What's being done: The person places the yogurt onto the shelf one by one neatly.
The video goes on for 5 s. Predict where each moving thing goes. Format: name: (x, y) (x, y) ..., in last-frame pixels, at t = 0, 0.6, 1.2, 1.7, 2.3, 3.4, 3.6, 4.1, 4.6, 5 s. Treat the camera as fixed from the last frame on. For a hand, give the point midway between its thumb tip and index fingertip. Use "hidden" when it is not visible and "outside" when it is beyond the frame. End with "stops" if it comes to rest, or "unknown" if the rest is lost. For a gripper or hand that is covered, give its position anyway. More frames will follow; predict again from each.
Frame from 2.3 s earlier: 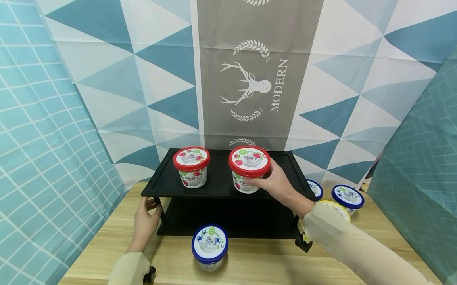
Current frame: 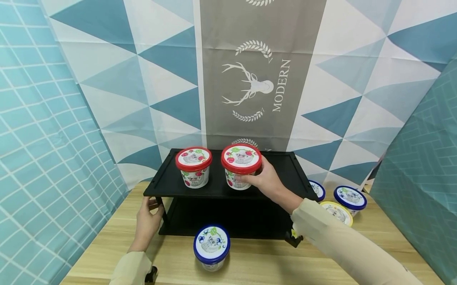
red-lidded strawberry yogurt tub: (241, 166) (237, 167) (234, 167) (232, 167) stops

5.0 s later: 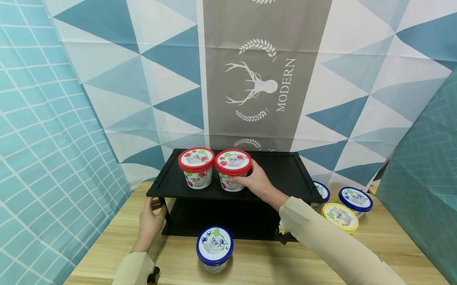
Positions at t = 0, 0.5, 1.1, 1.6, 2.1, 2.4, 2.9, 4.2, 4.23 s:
right hand: (230, 168) (230, 169) (239, 169) (246, 171) (251, 172) (254, 173) (262, 177) (278, 181) (279, 181)

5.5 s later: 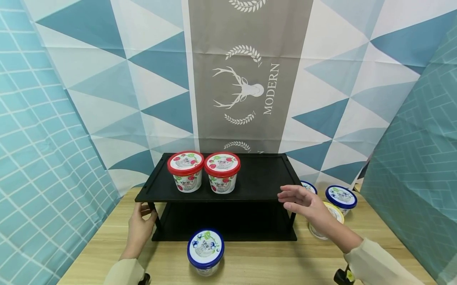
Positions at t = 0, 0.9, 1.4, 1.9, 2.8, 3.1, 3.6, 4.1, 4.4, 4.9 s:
right hand: (281, 197) (275, 221) (269, 229) (267, 232) (260, 238) (257, 240) (254, 243) (249, 248) (247, 248) (245, 245)

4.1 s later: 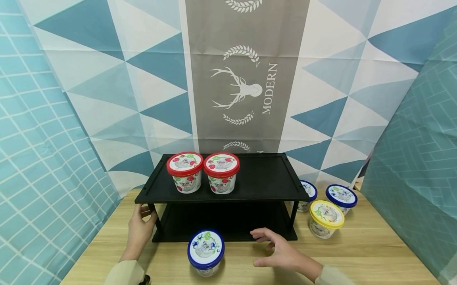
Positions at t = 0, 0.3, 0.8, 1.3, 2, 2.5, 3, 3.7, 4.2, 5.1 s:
right hand: (249, 248) (247, 248) (245, 245) (241, 248) (237, 251) (235, 252) (232, 254) (227, 257) (222, 260) (219, 258)

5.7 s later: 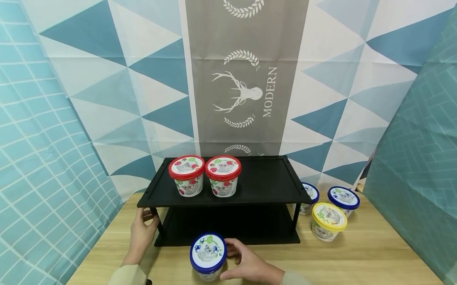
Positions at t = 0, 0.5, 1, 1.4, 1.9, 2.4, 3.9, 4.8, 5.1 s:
blue-lidded blueberry yogurt tub: (208, 256) (208, 256) (209, 256) (209, 256) (209, 256) (209, 256) (227, 250) (244, 243) (250, 239)
right hand: (218, 258) (214, 256) (210, 256) (209, 257) (205, 258) (205, 259) (224, 251) (242, 244) (247, 239)

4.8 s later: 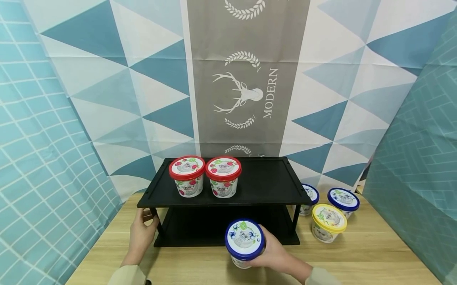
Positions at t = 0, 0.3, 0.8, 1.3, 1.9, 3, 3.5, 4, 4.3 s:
blue-lidded blueberry yogurt tub: (244, 244) (250, 240) (257, 233) (264, 217) (270, 211) (275, 199) (278, 190) (277, 183) (274, 180)
right hand: (242, 245) (248, 240) (256, 232) (262, 217) (268, 211) (274, 199) (276, 193) (274, 184) (272, 181)

